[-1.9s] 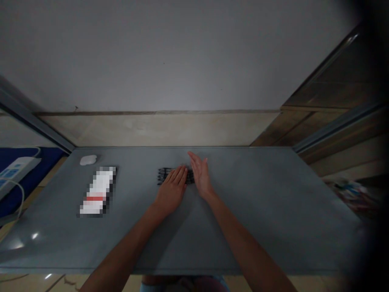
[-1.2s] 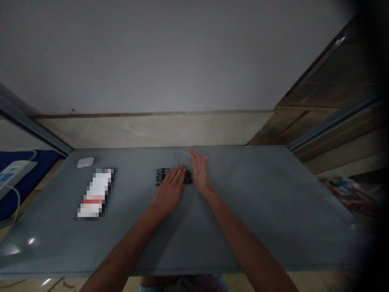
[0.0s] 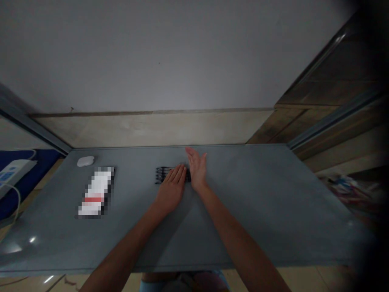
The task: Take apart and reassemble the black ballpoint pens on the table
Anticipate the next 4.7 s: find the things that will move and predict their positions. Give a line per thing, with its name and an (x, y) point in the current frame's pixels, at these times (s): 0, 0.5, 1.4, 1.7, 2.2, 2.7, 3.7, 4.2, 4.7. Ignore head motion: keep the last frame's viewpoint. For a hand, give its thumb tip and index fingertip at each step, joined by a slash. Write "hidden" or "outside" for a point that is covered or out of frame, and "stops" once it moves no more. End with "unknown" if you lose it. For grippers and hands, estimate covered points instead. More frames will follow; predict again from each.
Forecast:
left hand: (183, 183)/(187, 169) (183, 183)/(187, 169) (178, 179)/(177, 176) (177, 179)/(178, 175) (179, 176)/(179, 183) (178, 174)/(176, 188) (181, 177)/(183, 186) (180, 177)/(180, 188) (180, 176)/(182, 184)
right hand: (206, 153)/(189, 148) (215, 153)/(197, 150) (193, 158)/(185, 162) (177, 169)/(186, 183) (183, 164)/(188, 182) (182, 166)/(190, 182) (185, 168)/(185, 168) (182, 169)/(181, 170) (182, 169)/(179, 169)

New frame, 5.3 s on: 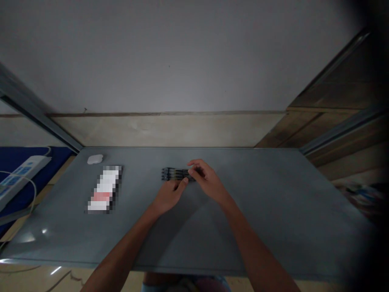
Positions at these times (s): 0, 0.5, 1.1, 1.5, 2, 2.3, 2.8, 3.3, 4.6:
black pen grip section: (194, 170) (203, 164) (199, 167) (194, 166) stops
thin pen ink refill: hidden (186, 174) (185, 173) (185, 176) (181, 170) (182, 170) (181, 170) stops
left hand: (187, 179)/(180, 193) (184, 175)/(176, 192) (183, 173)/(178, 190) (186, 179)/(188, 186) (172, 168)/(169, 182) (172, 167)/(168, 178) (169, 166)/(166, 178) stops
right hand: (190, 170)/(187, 166) (208, 157)/(202, 162) (201, 162)/(201, 168) (188, 170)/(195, 181) (192, 168)/(191, 172) (193, 165)/(194, 179) (191, 168)/(193, 180) (190, 171)/(190, 178) (189, 171)/(189, 174)

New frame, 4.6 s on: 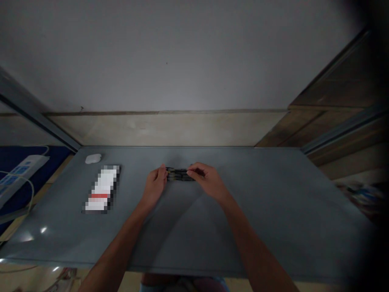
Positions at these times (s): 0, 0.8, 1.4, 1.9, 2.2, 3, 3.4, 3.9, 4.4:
black ballpoint pen: hidden hidden hidden hidden hidden (162, 186) (162, 186) (171, 180) (179, 183)
left hand: (166, 164)/(163, 179) (166, 164)/(164, 179) (167, 165)/(164, 180) (167, 164)/(164, 179) (166, 164)/(164, 178) (167, 165)/(163, 179) (166, 164)/(163, 178) (177, 174)/(176, 183) (186, 183)/(182, 186)
right hand: (188, 171)/(187, 174) (188, 171)/(188, 175) (189, 169)/(189, 178) (188, 170)/(188, 178) (188, 171)/(189, 178) (190, 167)/(191, 181) (191, 166)/(189, 179) (193, 164)/(193, 174) (184, 176)/(188, 188)

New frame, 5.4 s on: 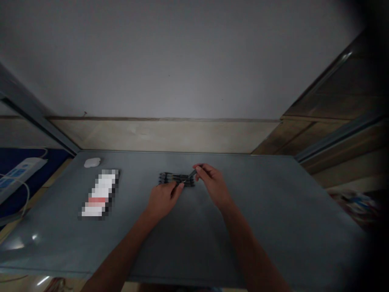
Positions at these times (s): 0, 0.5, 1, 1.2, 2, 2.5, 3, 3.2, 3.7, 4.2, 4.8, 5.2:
black ballpoint pen: (177, 187) (182, 185) (181, 185) (180, 185) (177, 191) (178, 187) (178, 188) (178, 188) (179, 187) (179, 186) (172, 178) (171, 176)
black pen grip section: (193, 173) (192, 175) (190, 175) (190, 176) hidden hidden hidden hidden hidden hidden hidden (183, 180)
left hand: (182, 186)/(176, 194) (182, 186)/(176, 194) (182, 186)/(177, 191) (181, 186)/(176, 191) (182, 192)/(181, 184) (180, 186)/(180, 189) (184, 189)/(181, 185) (183, 188)/(183, 190) (184, 189)/(184, 185) (182, 187)/(182, 188) (173, 177)/(175, 180) (164, 169)/(163, 175)
right hand: (197, 167)/(193, 169) (194, 168)/(191, 172) (191, 172)/(189, 175) (190, 173)/(188, 176) (180, 182)/(179, 186) (181, 180)/(185, 188) (181, 180)/(185, 191) (182, 179)/(190, 194) (182, 178)/(189, 193) (182, 180)/(188, 190) (180, 179)/(181, 187) (185, 179)/(180, 172)

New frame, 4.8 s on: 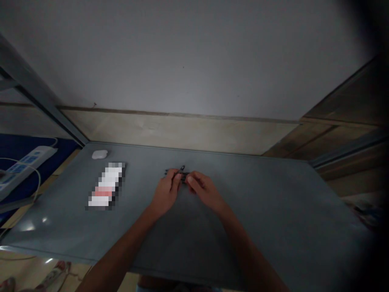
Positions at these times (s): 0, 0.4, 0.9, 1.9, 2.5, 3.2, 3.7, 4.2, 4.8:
black ballpoint pen: (179, 175) (178, 173) (200, 179) (216, 176) (216, 176) (216, 176) (214, 177) stops
black pen grip section: hidden (190, 178) (194, 186) (204, 182) (205, 181) (205, 180) (203, 183) stops
left hand: (180, 174)/(182, 177) (172, 166)/(170, 171) (192, 184)/(189, 204) (178, 171)/(182, 184) (179, 172)/(182, 184) (180, 172)/(182, 185) (181, 174)/(183, 187) (186, 176)/(193, 191) (184, 175)/(193, 191)
right hand: (187, 177)/(188, 185) (193, 177)/(187, 170) (214, 163)/(205, 171) (232, 164)/(229, 175) (233, 164)/(232, 175) (233, 163)/(232, 176) (232, 164)/(230, 176) stops

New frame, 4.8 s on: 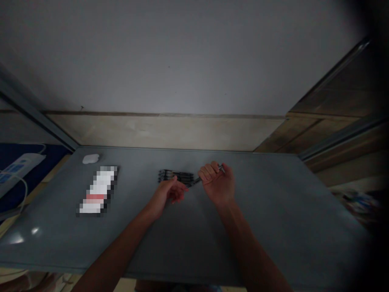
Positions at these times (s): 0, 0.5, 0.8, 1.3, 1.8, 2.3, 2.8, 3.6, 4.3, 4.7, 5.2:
black ballpoint pen: (205, 176) (205, 176) (205, 176) (205, 177) (205, 176) (205, 176) (204, 176) (204, 176) (201, 180) (189, 172) (172, 167)
black pen grip section: (195, 182) (195, 183) (195, 182) (195, 182) (195, 183) (195, 182) (194, 182) (194, 183) (196, 190) (182, 176) hidden
left hand: (177, 175)/(187, 190) (176, 176)/(187, 191) (177, 176)/(188, 191) (176, 175)/(188, 190) (176, 175)/(188, 190) (176, 176)/(188, 190) (176, 175)/(188, 191) (177, 177)/(187, 191) (195, 200)/(190, 207) (178, 176)/(181, 183) (171, 172)/(174, 173)
right hand: (221, 162)/(220, 173) (220, 162)/(220, 173) (221, 162)/(220, 173) (220, 162)/(220, 173) (222, 162)/(220, 173) (222, 162)/(221, 173) (222, 161)/(220, 174) (223, 160)/(220, 173) (212, 157)/(206, 170) (205, 160)/(198, 169) (173, 183)/(173, 186)

